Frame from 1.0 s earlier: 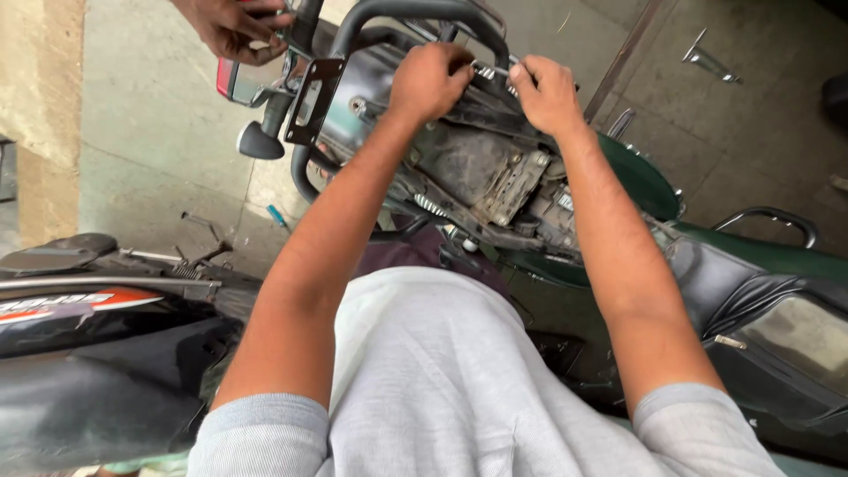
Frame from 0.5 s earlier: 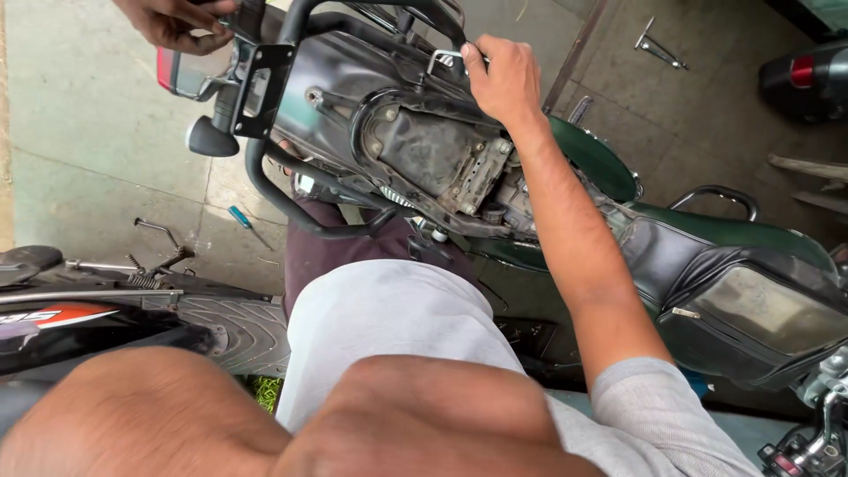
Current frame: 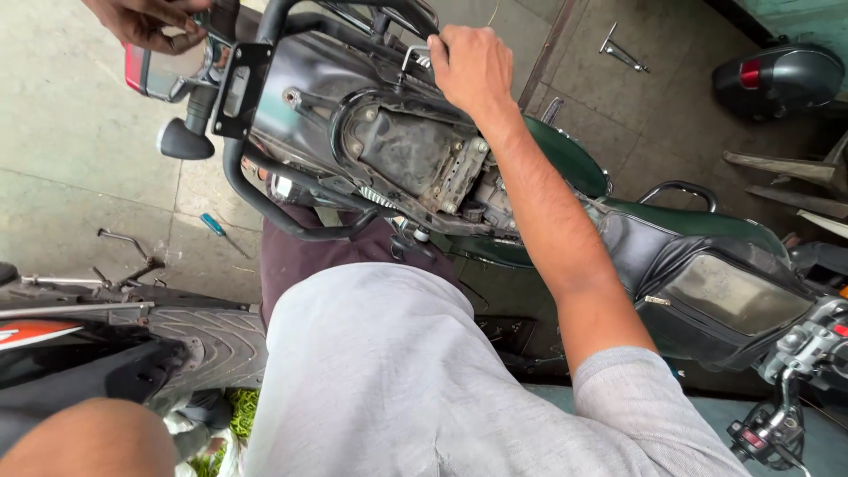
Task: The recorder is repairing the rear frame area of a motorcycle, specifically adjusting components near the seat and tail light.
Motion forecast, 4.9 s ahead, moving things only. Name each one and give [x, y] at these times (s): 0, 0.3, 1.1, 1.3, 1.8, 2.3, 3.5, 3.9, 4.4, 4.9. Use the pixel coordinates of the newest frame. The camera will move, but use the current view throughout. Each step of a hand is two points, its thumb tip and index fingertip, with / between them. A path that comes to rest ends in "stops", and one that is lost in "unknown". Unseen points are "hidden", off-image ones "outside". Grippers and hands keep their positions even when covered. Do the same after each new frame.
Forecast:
black tubular luggage rack with mounting plate: [241, 90] [269, 95] stops
silver Allen key: [415, 50] [405, 64] hidden hidden hidden [453, 71] [492, 187] [475, 186] [466, 197] [477, 219]
left hand: [382, 136]/[403, 122] [379, 72]/[392, 65] [413, 57]/[412, 56] [407, 61]/[409, 58] [414, 74]/[406, 61] [424, 76]/[422, 69] [429, 90]/[405, 66] [420, 91]/[404, 77] [423, 86]/[401, 70] [428, 86]/[420, 75]
right hand: [429, 35]/[449, 50] [418, 43]/[435, 51] [412, 45]/[433, 45] [406, 39]/[434, 48] [395, 48]/[419, 41] [473, 72]/[480, 79] [512, 202]/[499, 214] [500, 201]/[491, 212] [491, 211]/[482, 219] [502, 214]/[491, 223]

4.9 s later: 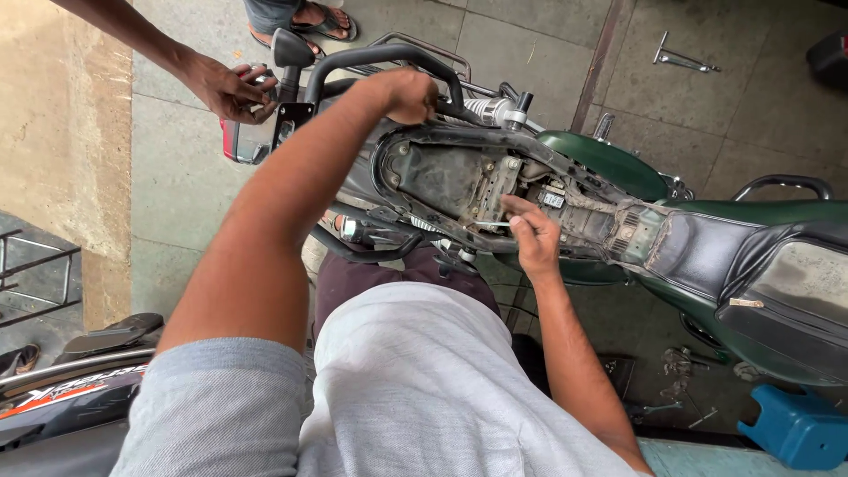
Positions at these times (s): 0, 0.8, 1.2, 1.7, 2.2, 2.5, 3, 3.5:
black tubular luggage rack with mounting plate: [293, 127] [286, 134] [283, 129] [273, 134] [271, 145] [268, 161] [265, 162] [211, 152]
small metal bolt: hidden hidden hidden [364, 119] [203, 72] hidden hidden hidden
left hand: [432, 111]/[428, 104] [428, 109]/[423, 108] [428, 93]/[413, 94] [373, 129]/[358, 110] [217, 81]/[193, 59] [213, 97]/[176, 70] [292, 186]/[278, 167] [241, 153]/[246, 151]
right hand: [514, 215]/[508, 226] [403, 35]/[420, 60] [399, 41]/[412, 58] [390, 49]/[406, 53] [393, 63]/[407, 57] [407, 99]/[423, 80] [382, 249]/[381, 274] [368, 238]/[375, 244]

